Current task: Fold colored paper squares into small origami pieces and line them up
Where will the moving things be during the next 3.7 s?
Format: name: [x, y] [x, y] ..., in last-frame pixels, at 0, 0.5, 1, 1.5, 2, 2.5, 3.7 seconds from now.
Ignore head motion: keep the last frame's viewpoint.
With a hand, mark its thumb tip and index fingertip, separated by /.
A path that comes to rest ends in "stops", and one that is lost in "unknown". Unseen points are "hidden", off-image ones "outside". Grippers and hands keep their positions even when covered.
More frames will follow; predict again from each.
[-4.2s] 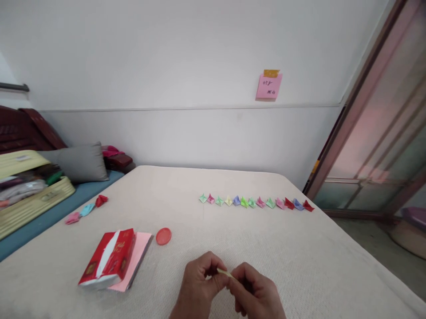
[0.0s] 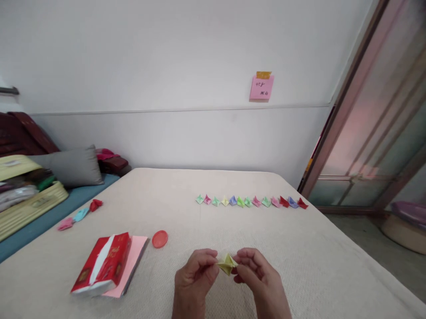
yellow origami piece: [227, 264] [224, 266] [222, 266] [219, 266] [219, 268] [215, 266] [213, 270]
left hand: [217, 265]/[217, 266] [210, 260]/[211, 261] [206, 262]/[210, 271] [204, 259]/[214, 259] [206, 260]/[217, 257] [205, 257]/[216, 256] [203, 264]/[218, 261]
right hand: [236, 260]/[239, 257] [235, 262]/[238, 259] [234, 263]/[237, 260] [230, 271]/[233, 262] [231, 278]/[230, 262] [227, 272]/[224, 279] [232, 284]/[218, 282]

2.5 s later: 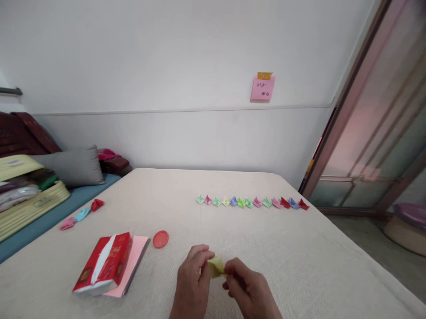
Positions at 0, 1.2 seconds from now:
right hand: [228, 273]/[225, 280] [233, 284]/[219, 283]

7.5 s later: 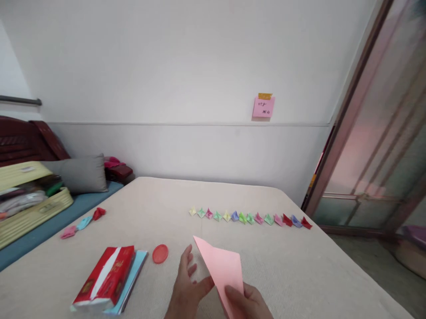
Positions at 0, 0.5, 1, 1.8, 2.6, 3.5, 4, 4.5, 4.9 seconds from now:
pink paper square: hidden hidden [226, 276] [227, 275] [224, 290] [217, 274] [218, 264] stops
left hand: [213, 272]/[190, 248] [204, 294]/[206, 253] [205, 266]/[204, 253] [210, 271]/[212, 266] [204, 264]/[202, 279] [208, 266]/[214, 265] [212, 264]/[217, 263] [222, 281]/[222, 267] [219, 276]/[220, 283]

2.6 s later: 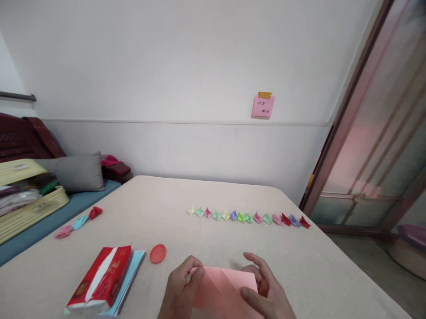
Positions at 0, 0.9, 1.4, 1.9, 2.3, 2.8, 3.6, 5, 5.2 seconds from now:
pink paper square: [224, 292] [216, 275] [217, 265] [219, 267] [220, 266] [229, 284] stops
left hand: [203, 264]/[201, 280] [207, 266]/[213, 266] [211, 265]/[216, 264] [221, 283]/[222, 268] [218, 277]/[219, 284] [214, 291]/[221, 299] [220, 293]/[220, 299] [217, 275]/[213, 260] [196, 292]/[201, 285]
right hand: [244, 281]/[247, 255] [237, 296]/[221, 284] [231, 282]/[229, 291] [230, 281]/[237, 267] [220, 288]/[220, 282] [242, 274]/[234, 275] [240, 279]/[237, 274] [236, 288]/[231, 272] [237, 287]/[233, 272]

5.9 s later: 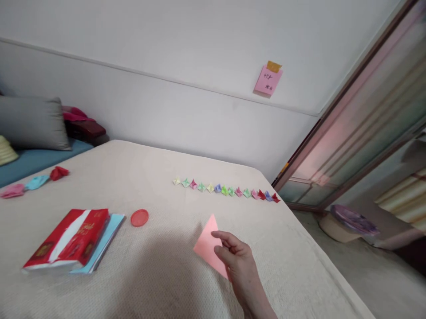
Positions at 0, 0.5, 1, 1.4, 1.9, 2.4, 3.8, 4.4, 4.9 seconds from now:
pink paper square: [210, 246] [211, 243] [212, 246] [209, 245] [211, 251] [217, 246] [209, 258] [203, 259] [215, 245]
right hand: [215, 246]/[212, 234] [218, 245]/[215, 231] [218, 249]/[215, 231] [216, 243]/[212, 231] [213, 248]/[213, 257] [219, 242]/[223, 254] [214, 251]/[221, 262] [209, 254]/[215, 263] [220, 238]/[217, 250]

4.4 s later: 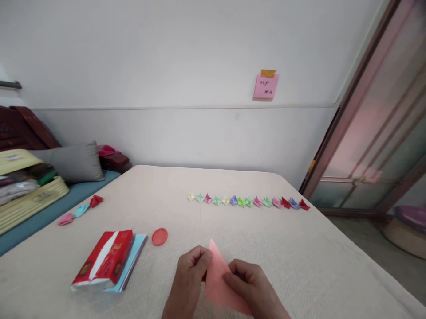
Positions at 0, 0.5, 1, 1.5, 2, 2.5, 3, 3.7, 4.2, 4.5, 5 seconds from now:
pink paper square: [220, 279] [231, 263] [210, 245] [217, 252] [225, 261] [226, 264] [228, 263] [228, 265] [229, 261] [225, 258] [232, 262]
left hand: [212, 251]/[210, 270] [225, 262]/[225, 275] [203, 247]/[204, 260] [210, 251]/[209, 264] [216, 259]/[215, 271] [217, 260]/[216, 273] [216, 259]/[216, 271] [214, 255]/[213, 269] [213, 254]/[217, 265] [208, 251]/[212, 261] [214, 252]/[219, 256]
right hand: [226, 273]/[233, 284] [235, 255]/[235, 270] [260, 240]/[250, 231] [235, 258]/[232, 260] [239, 247]/[226, 246] [247, 240]/[244, 238] [231, 259]/[230, 251] [228, 259]/[233, 272] [229, 254]/[238, 272] [230, 255]/[232, 267] [237, 260]/[236, 261]

